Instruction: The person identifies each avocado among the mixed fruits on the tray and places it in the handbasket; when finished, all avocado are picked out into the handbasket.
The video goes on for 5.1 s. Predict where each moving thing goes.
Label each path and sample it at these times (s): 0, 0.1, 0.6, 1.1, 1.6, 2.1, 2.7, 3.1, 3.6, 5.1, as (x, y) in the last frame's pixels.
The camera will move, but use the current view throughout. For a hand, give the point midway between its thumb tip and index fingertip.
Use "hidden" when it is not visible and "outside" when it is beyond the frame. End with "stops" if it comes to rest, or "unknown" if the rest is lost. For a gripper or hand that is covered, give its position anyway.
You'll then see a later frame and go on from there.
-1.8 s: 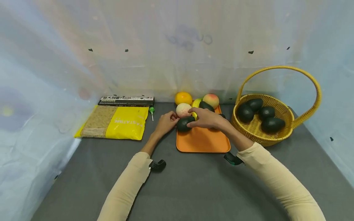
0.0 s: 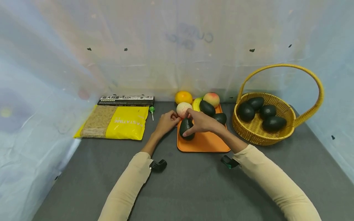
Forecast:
dark green avocado: (187, 129) (188, 128) (190, 125) (193, 124) (198, 123) (200, 124) (203, 126) (206, 122) (227, 111) (259, 121)
right hand: (182, 127) (183, 126) (186, 123) (189, 123) (196, 124) (197, 124) (201, 127) (204, 122) (226, 109) (259, 115)

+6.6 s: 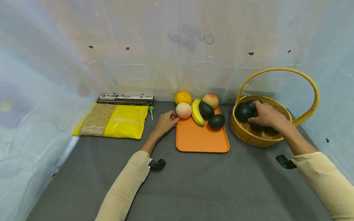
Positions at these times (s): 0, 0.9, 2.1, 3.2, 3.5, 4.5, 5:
dark green avocado: (216, 122) (216, 122) (214, 129) (223, 127) (228, 124) (245, 120) (246, 121)
right hand: (249, 112) (219, 105) (206, 125) (217, 127) (223, 122) (241, 119) (243, 118)

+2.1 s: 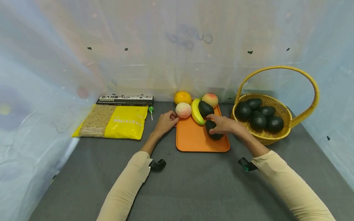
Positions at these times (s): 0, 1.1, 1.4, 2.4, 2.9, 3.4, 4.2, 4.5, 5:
dark green avocado: (214, 129) (222, 127) (227, 123) (245, 119) stops
right hand: (206, 125) (216, 126) (223, 122) (241, 118) (243, 117) (240, 115) (217, 102) (209, 99) (201, 103)

